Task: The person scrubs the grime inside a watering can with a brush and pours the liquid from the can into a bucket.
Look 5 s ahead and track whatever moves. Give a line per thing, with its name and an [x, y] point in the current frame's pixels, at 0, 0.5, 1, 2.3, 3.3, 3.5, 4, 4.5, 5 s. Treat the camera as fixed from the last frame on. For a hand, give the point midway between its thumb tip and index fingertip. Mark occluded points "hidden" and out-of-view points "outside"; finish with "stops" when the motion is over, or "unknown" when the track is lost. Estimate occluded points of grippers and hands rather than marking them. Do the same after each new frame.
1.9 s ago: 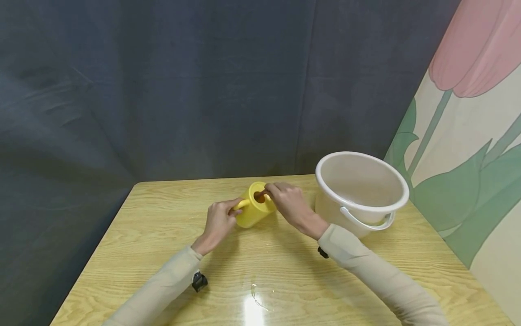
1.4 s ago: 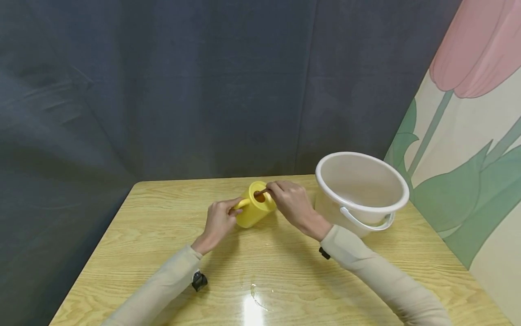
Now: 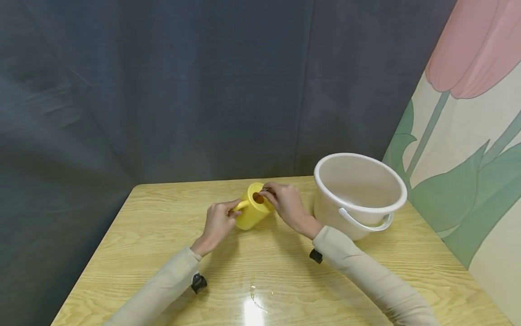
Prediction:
right hand: [267, 192] [268, 186] [275, 183] [272, 182] [268, 188] [270, 189] [275, 183] [273, 190] [273, 191]

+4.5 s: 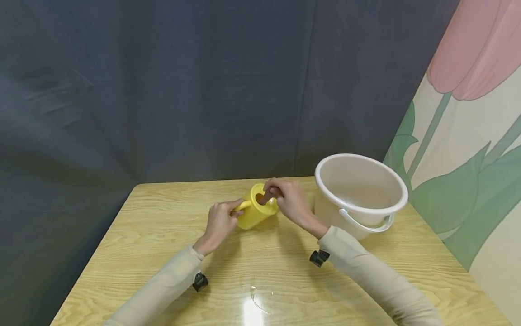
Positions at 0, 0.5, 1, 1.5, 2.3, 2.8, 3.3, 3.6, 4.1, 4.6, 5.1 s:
right hand: [274, 191] [274, 192] [279, 186] [274, 198] [275, 194] [275, 199] [279, 194] [278, 197] [276, 202] stops

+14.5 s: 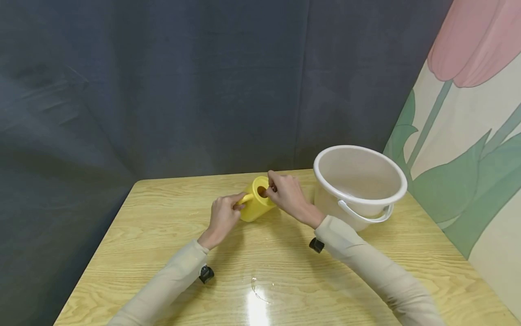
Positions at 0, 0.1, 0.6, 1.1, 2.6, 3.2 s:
right hand: [276, 189] [276, 190] [278, 187] [277, 188] [276, 177] [279, 174]

